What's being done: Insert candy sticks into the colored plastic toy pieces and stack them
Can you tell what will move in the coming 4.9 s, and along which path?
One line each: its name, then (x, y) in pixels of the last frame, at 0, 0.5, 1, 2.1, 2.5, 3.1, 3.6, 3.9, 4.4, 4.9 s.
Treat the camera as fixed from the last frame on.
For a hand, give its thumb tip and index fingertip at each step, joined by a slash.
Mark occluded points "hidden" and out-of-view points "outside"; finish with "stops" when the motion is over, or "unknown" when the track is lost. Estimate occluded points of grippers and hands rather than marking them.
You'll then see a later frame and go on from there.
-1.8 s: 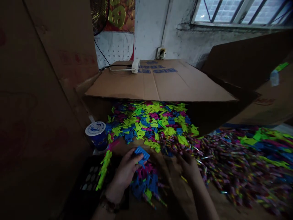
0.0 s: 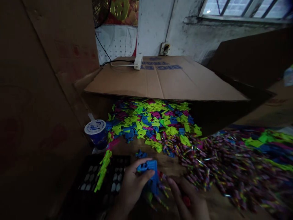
blue plastic toy piece: (149, 169) (152, 179) (148, 180) (150, 180) (150, 178) (146, 173) hidden hidden hidden hidden
blue plastic toy piece: hidden hidden hidden hidden hidden hidden hidden (136, 136) (156, 159) (151, 163)
wrapped candy stick: (162, 176) hidden hidden (161, 188) (162, 186) (158, 182) hidden hidden hidden hidden
wrapped candy stick: hidden hidden hidden hidden hidden hidden hidden hidden (168, 160) (172, 171)
left hand: (152, 169)/(151, 162) (157, 184)/(159, 174) (153, 183)/(154, 175) (155, 182)/(156, 175) (155, 180)/(156, 173) (152, 178)/(151, 170) (133, 140)/(135, 133) (136, 140)/(136, 134) (158, 162)/(151, 142) (157, 167)/(155, 157)

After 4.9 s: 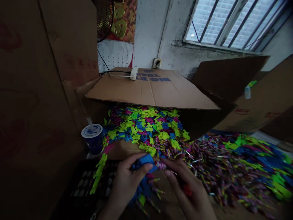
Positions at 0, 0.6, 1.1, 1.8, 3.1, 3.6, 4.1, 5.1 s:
blue plastic toy piece: (145, 161) (146, 170) (144, 178) (137, 189) hidden hidden hidden hidden
neon green plastic toy piece: hidden hidden hidden hidden hidden (151, 159) (148, 167) (149, 174)
wrapped candy stick: (161, 166) (163, 173) (156, 179) (150, 191) hidden hidden hidden hidden
wrapped candy stick: hidden hidden hidden hidden hidden (169, 169) (162, 172) (163, 176)
left hand: (150, 163)/(148, 156) (152, 172)/(152, 161) (149, 185)/(153, 178) (138, 189)/(141, 181) unknown
right hand: (166, 174)/(159, 162) (170, 186)/(161, 166) (161, 189)/(152, 183) (154, 191)/(150, 192) (176, 191)/(171, 182) (164, 165)/(160, 164) (163, 169)/(160, 169) (166, 176)/(163, 178)

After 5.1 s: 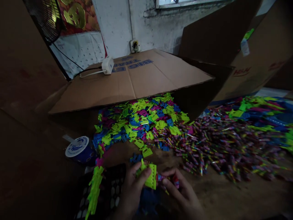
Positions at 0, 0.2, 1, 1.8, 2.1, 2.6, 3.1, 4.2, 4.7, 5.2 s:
neon green plastic toy piece: (147, 152) (147, 152) (147, 151) (140, 150) (101, 191) outside outside (126, 187) (118, 200) hidden
wrapped candy stick: hidden hidden hidden (161, 175) (121, 189) outside outside hidden hidden hidden
left hand: (148, 167)/(144, 162) (150, 169)/(148, 166) (145, 149)/(144, 145) (138, 150)/(136, 143) (92, 197)/(93, 179) outside outside (101, 179)/(98, 163) (102, 178)/(102, 163) (105, 186)/(100, 167)
right hand: (163, 177)/(162, 179) (163, 179)/(161, 180) (162, 181)/(156, 176) (160, 178)/(160, 175) (118, 196)/(120, 185) outside outside (112, 201)/(113, 200) (113, 209)/(105, 208) (160, 179)/(155, 174)

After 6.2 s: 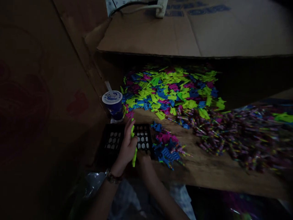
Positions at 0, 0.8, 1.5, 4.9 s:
blue toy with candy stick: (157, 126) (156, 129) (136, 119) (138, 119)
left hand: (135, 136)/(136, 121) (140, 143)/(137, 127) (135, 145)/(135, 127) (137, 115)/(136, 112)
right hand: (136, 160)/(130, 159) (151, 137)/(149, 135) (138, 125)/(135, 122) (166, 137)/(164, 135)

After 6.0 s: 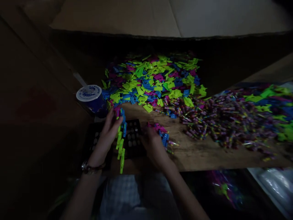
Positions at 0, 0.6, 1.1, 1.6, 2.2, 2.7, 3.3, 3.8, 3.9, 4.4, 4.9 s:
blue toy with candy stick: hidden (168, 152) (135, 136) (127, 138) (127, 138) (127, 138) hidden hidden hidden hidden hidden
neon green toy with candy stick: hidden hidden (154, 145) (154, 145) (151, 139) (142, 142) (128, 142) (129, 144) (129, 144) (130, 145) (131, 147)
blue toy with candy stick: hidden hidden hidden (163, 139) (163, 139) (163, 139) (163, 139) (163, 139) (163, 139) (155, 137) (144, 152)
left hand: (122, 117)/(116, 107) (131, 140)/(111, 120) (125, 150)/(108, 126) (129, 154)/(110, 137) (127, 155)/(116, 140) (127, 155)/(117, 141) (127, 154)/(115, 140) (133, 138)/(115, 126) (133, 138)/(116, 126) (132, 138)/(117, 126) (118, 119)/(114, 111)
right hand: (143, 136)/(140, 130) (153, 148)/(152, 146) (131, 140)/(127, 142) (165, 153)/(158, 146) (159, 150)/(154, 148) (134, 148)/(132, 148) (128, 148)/(124, 150) (176, 150)/(170, 145) (176, 150)/(170, 146) (151, 148)/(150, 147) (135, 156)/(134, 156)

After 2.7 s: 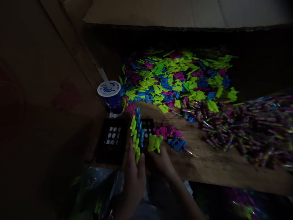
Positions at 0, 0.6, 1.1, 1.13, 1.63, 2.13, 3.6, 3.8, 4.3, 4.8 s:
neon green toy with candy stick: (155, 143) (141, 141) (142, 143) (142, 143) (143, 145) (143, 146) hidden hidden hidden hidden
blue toy with candy stick: (177, 144) (177, 144) (177, 144) (177, 144) (170, 140) (158, 154) (147, 161) stops
pink toy with candy stick: hidden hidden hidden hidden hidden (159, 132) (159, 132) (159, 124) (151, 114) (146, 115)
left hand: (141, 155)/(131, 138) (141, 153)/(129, 137) (149, 139)/(130, 123) (149, 138)/(130, 123) (148, 139)/(132, 124) (134, 117)/(130, 108) unknown
right hand: (147, 148)/(145, 147) (141, 147)/(136, 148) (192, 157)/(184, 150) (192, 157)/(184, 151) (165, 151)/(164, 150) (148, 156)/(146, 156) (169, 142)/(164, 137) (165, 133)/(160, 129) (146, 119)/(142, 119) (175, 138)/(170, 129)

